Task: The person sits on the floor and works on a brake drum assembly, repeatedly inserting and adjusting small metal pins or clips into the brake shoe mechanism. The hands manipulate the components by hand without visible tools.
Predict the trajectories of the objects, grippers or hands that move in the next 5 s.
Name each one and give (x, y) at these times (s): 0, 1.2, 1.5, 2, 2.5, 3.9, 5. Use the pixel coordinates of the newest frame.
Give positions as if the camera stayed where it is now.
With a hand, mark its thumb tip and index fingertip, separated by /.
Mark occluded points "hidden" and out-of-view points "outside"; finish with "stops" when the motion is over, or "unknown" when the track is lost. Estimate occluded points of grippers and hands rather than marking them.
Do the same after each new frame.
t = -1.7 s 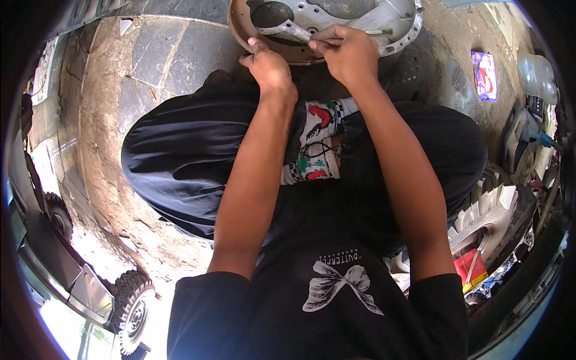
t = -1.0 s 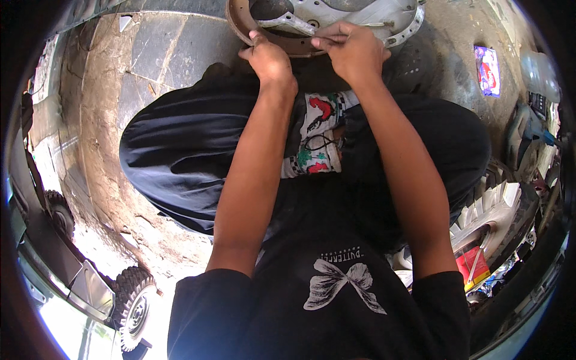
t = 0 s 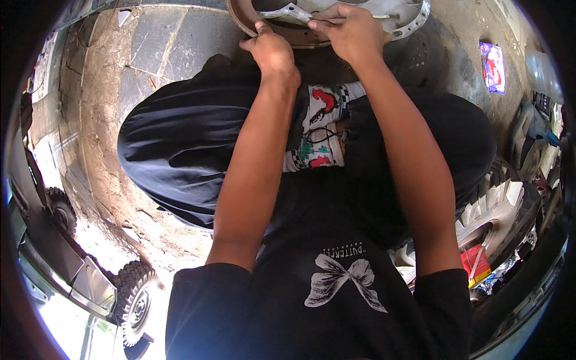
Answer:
rusty curved brake shoe: (248, 20) (244, 17) (258, 11) outside (255, 6) outside (242, 7)
small piece of brown sandpaper: (328, 21) (345, 1) (344, 2) (344, 2) (344, 4) (327, 14) (301, 18)
left hand: (257, 24)/(252, 35) (244, 20)/(243, 25) (241, 11)/(243, 10) outside/(228, 20) (241, 3)/(245, 24) (222, 10)/(225, 10) (230, 21)/(245, 12)
right hand: (311, 27)/(321, 24) (322, 1)/outside outside (321, 0)/outside (322, 1)/outside (309, 18)/(312, 11) (292, 21)/(289, 16)

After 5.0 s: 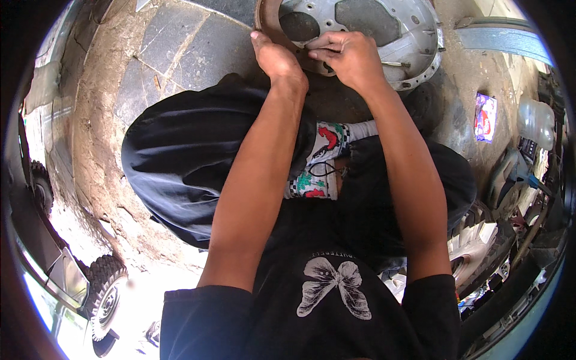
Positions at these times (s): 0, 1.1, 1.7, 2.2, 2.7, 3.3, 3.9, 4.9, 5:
rusty curved brake shoe: (271, 27) (272, 27) (273, 23) (277, 34) (294, 10) stops
small piece of brown sandpaper: (322, 49) (298, 42) (296, 37) (351, 39) (415, 52) (342, 64) (329, 56) (335, 56) (334, 69)
left hand: (252, 35)/(266, 28) (251, 33)/(270, 25) (254, 32)/(275, 23) (249, 30)/(268, 17) (252, 35)/(255, 27) (337, 71)/(341, 46) (314, 53)/(314, 37) (326, 61)/(327, 49) (322, 58)/(321, 49)
right hand: (313, 51)/(311, 45) (295, 45)/(295, 39) (295, 43)/(295, 34) (442, 26)/(436, 19) (409, 41)/(400, 37) (349, 82)/(334, 64) (341, 67)/(335, 61) (346, 66)/(344, 52) (343, 67)/(343, 54)

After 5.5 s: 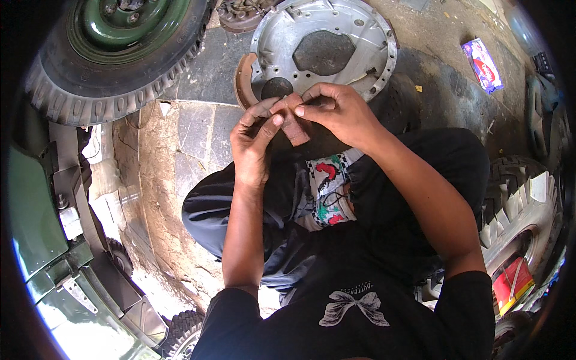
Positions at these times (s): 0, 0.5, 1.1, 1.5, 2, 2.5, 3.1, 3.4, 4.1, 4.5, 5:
small piece of brown sandpaper: (291, 119) (298, 117) (296, 114) (294, 107) (293, 109) (296, 110) (295, 109) (297, 114) (308, 112) (306, 112) (303, 116)
left hand: (279, 118)/(275, 101) (281, 119)/(273, 100) (282, 116)/(279, 104) (282, 116)/(279, 101) (279, 113)/(279, 104) (284, 113)/(282, 102) (289, 114)/(289, 102) (289, 115)/(288, 104) (293, 107)/(296, 97) (293, 108)/(295, 99) (290, 109)/(290, 99)
right hand: (297, 112)/(300, 106) (296, 114)/(296, 92) (298, 113)/(293, 95) (297, 113)/(292, 96) (295, 114)/(292, 98) (298, 115)/(295, 102) (300, 112)/(299, 100) (302, 112)/(300, 102) (303, 104)/(299, 95) (302, 102)/(301, 96) (297, 106)/(298, 99)

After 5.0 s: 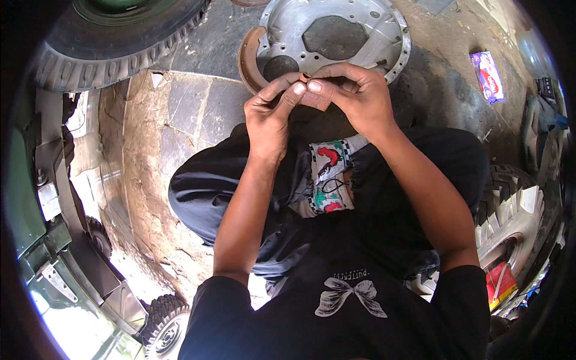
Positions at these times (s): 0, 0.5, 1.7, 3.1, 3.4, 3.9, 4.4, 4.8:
rusty curved brake shoe: (249, 73) (249, 73) (249, 73) (264, 88) stops
small piece of brown sandpaper: (314, 95) (311, 98) (315, 85) (347, 70) (344, 76) (346, 82) stops
left hand: (301, 87)/(301, 77) (299, 89)/(302, 81) (309, 91)/(311, 80) (287, 93)/(281, 96) (296, 87)/(288, 90) (310, 84)/(278, 94) stops
right hand: (311, 84)/(310, 78) (314, 93)/(311, 81) (320, 85)/(313, 75) (331, 75)/(337, 71) (334, 84)/(341, 77) (336, 85)/(346, 83) stops

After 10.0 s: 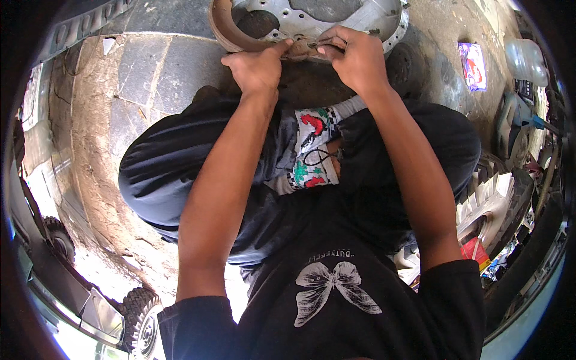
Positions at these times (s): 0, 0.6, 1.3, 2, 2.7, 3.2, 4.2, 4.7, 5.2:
rusty curved brake shoe: (238, 41) (238, 40) (236, 39) (227, 45) (230, 51) (228, 48) (234, 42) stops
small piece of brown sandpaper: (329, 44) (330, 46) (335, 49) (346, 21) (334, 23) (330, 25) (314, 41) (314, 44) (313, 40)
left hand: (288, 43)/(240, 53) (288, 42)/(239, 53) (282, 42)/(249, 49) (270, 45)/(245, 42) (268, 56)/(258, 49) (247, 43)/(225, 43) (281, 56)/(222, 43) stops
right hand: (321, 49)/(322, 40) (322, 50)/(323, 42) (326, 51)/(330, 41) (331, 23)/(339, 16) (318, 24)/(325, 19) (317, 28)/(323, 19) (303, 47)/(303, 37) (305, 47)/(308, 39) (305, 45)/(309, 37)

